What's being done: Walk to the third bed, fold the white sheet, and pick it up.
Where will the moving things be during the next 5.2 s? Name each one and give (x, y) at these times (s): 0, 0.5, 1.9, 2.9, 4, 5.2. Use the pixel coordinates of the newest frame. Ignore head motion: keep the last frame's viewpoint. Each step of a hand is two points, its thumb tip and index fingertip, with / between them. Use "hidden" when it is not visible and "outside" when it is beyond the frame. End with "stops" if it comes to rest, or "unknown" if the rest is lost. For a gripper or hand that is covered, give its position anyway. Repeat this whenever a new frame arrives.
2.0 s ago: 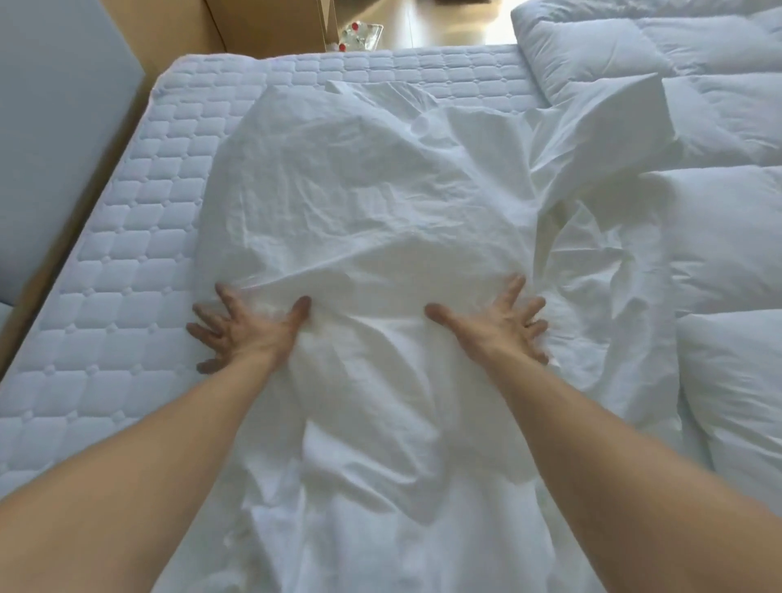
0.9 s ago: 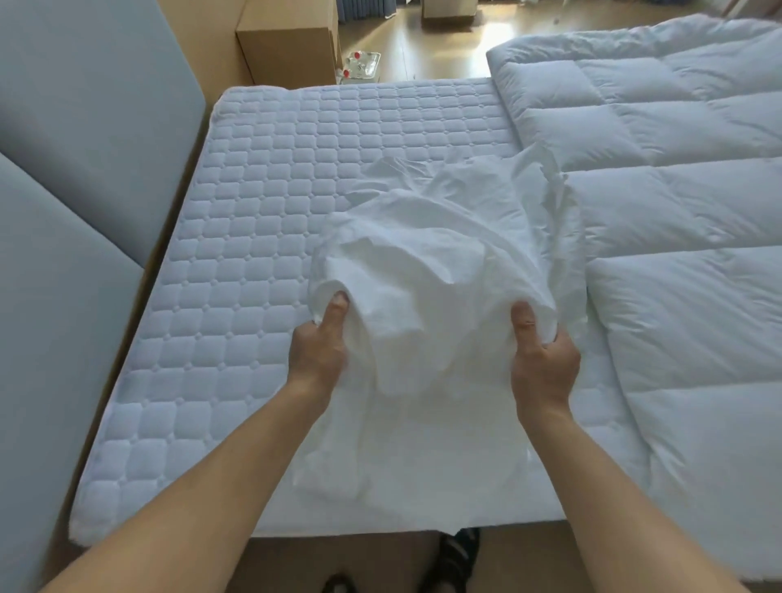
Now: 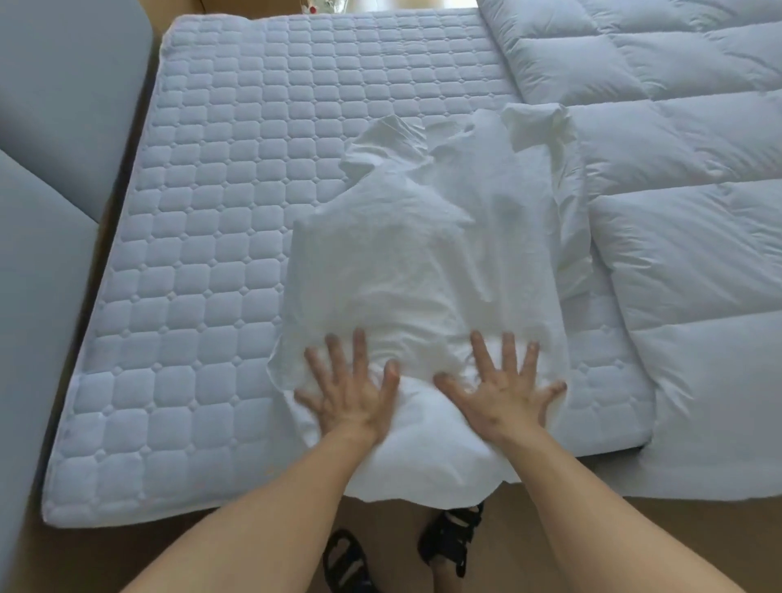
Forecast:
white bed sheet: (428, 300) (432, 284) (463, 258) (463, 231) (443, 361) (443, 302)
left hand: (392, 362)/(357, 331) (391, 330)/(347, 331) (448, 252)/(430, 208) (434, 144)/(429, 154) (423, 305)/(414, 258) (395, 245)/(392, 248)
right hand: (439, 372)/(479, 331) (446, 354)/(506, 336) (468, 268)/(514, 221) (491, 158)/(496, 177) (483, 338)/(494, 263) (463, 287)/(483, 240)

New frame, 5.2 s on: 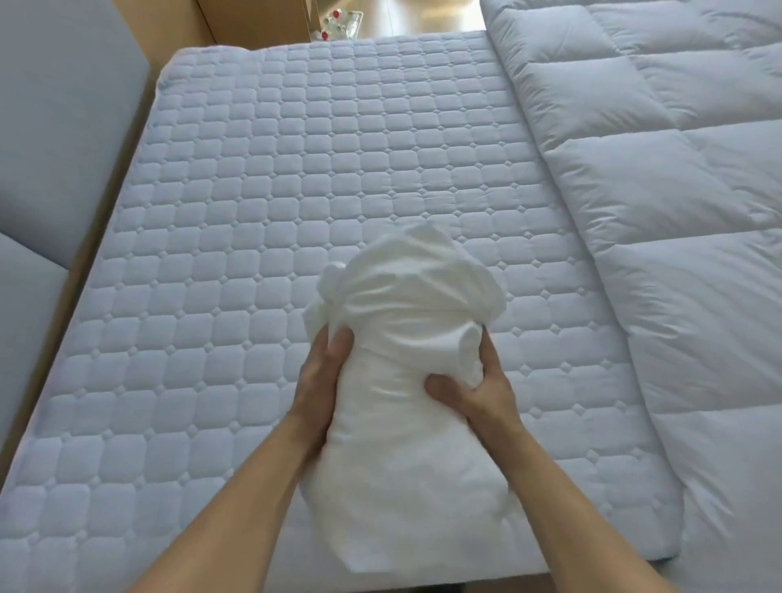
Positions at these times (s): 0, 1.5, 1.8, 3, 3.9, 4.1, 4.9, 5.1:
white bed sheet: (406, 397) (305, 468) (297, 469) (320, 463) (322, 468) (345, 353) (333, 427) (323, 419)
left hand: (349, 328)/(356, 320) (262, 408)/(266, 409) (298, 519)/(318, 429) (344, 403)/(342, 384) (320, 409)/(324, 391) (344, 306)/(350, 276) (313, 358)/(308, 325) (358, 458)/(374, 396)
right hand: (424, 390)/(458, 319) (278, 463)/(330, 397) (320, 437)/(352, 388) (351, 423)/(419, 406) (343, 433)/(395, 391) (377, 337)/(433, 287) (364, 378)/(396, 374) (370, 377)/(398, 377)

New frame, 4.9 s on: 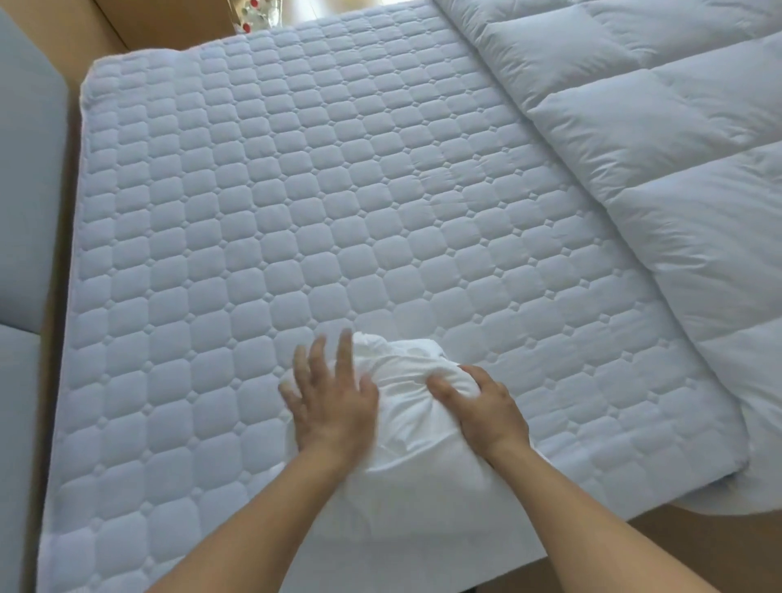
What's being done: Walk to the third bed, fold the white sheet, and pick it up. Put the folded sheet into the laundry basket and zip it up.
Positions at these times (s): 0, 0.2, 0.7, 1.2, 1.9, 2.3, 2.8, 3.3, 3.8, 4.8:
white bed sheet: (409, 434) (398, 428) (411, 438) (417, 442) (422, 452) (416, 460) (418, 503) outside hidden hidden
left hand: (371, 368)/(351, 334) (459, 459)/(448, 391) (431, 386)/(422, 356) (405, 380)/(382, 367) (403, 410)/(391, 382) (403, 426)/(387, 375) (405, 479)/(389, 414) (439, 584)/(417, 415) unknown
right hand: (433, 375)/(451, 363) (438, 372)/(452, 365) (435, 424)/(447, 364) (429, 412)/(459, 354) (435, 446)/(453, 367) (436, 456)/(454, 369) (437, 496)/(464, 410) outside/(582, 431) unknown

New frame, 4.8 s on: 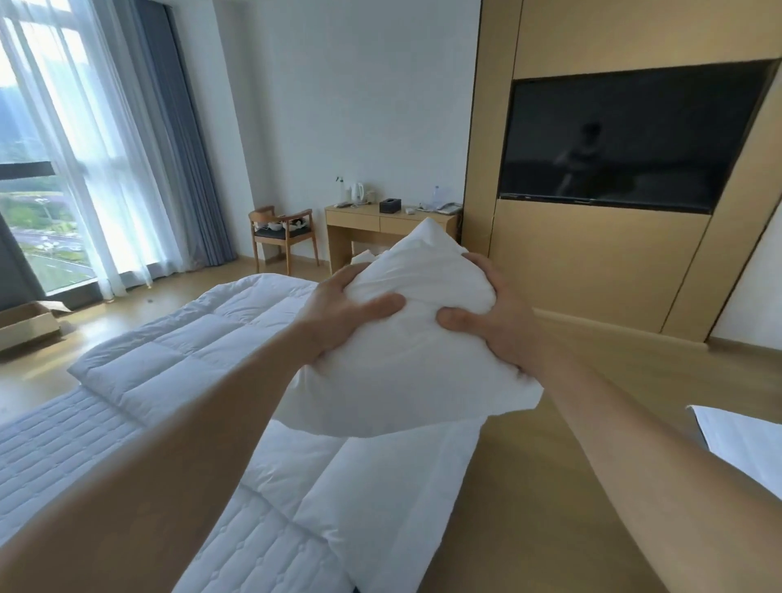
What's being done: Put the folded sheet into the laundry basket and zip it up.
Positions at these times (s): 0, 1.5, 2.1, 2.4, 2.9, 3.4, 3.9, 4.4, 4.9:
white bed sheet: (413, 340) (617, 213) (676, 201) (704, 190) (749, 185) outside outside outside outside
left hand: (401, 296)/(383, 265) (617, 190)/(607, 184) (678, 182)/(673, 178) (707, 174)/(702, 169) (752, 169)/(755, 165) outside outside outside outside
right hand: (437, 312)/(457, 251) (632, 198)/(650, 178) (690, 189)/(713, 173) (719, 178)/(740, 163) (762, 175)/outside outside outside outside outside

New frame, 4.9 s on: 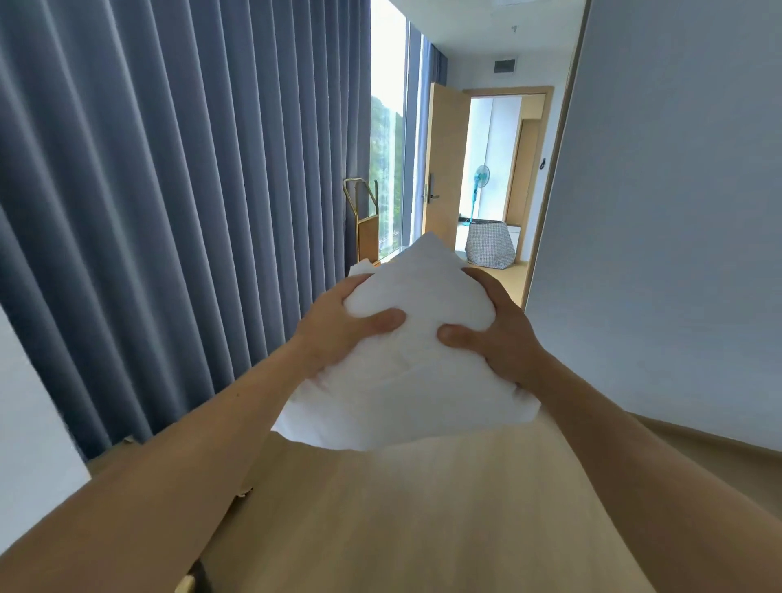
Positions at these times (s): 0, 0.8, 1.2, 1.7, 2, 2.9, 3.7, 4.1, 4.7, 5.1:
white bed sheet: (413, 355) (424, 252) (445, 226) (429, 212) (433, 206) (446, 195) (468, 187) (473, 186) (484, 185) (484, 181)
left hand: (404, 311)/(385, 272) (420, 231)/(412, 219) (442, 211)/(434, 202) (427, 200)/(421, 193) (432, 194)/(428, 189) (444, 188)/(440, 184) (467, 180)/(464, 178) (473, 180)/(471, 178) (484, 178)/(482, 178) (484, 176)/(481, 175)
right hand: (439, 327)/(460, 266) (436, 240)/(449, 219) (454, 215)/(462, 202) (436, 204)/(444, 191) (440, 199)/(449, 188) (450, 190)/(456, 182) (473, 183)/(477, 176) (477, 182)/(482, 176) (488, 180)/(493, 175) (488, 177)/(491, 172)

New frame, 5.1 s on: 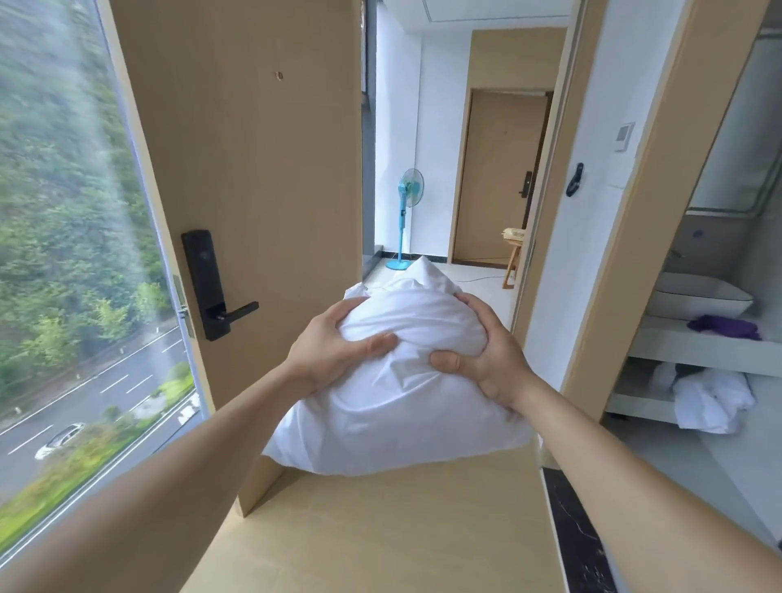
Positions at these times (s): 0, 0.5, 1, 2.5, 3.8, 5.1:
white bed sheet: (403, 377) (412, 277) (427, 240) (437, 330) (448, 340) (448, 340)
houndstooth fabric laundry basket: (448, 393) (448, 393) (448, 393) (448, 393) (432, 370) (435, 343)
left hand: (396, 336)/(377, 300) (409, 257)/(401, 247) (424, 228)/(416, 223) (436, 330)/(432, 335) (396, 332)/(394, 335) (402, 310)/(393, 314)
right hand: (432, 359)/(451, 288) (426, 269)/(444, 240) (437, 236)/(448, 217) (442, 333)/(452, 336) (466, 361)/(466, 364) (471, 327)/(479, 336)

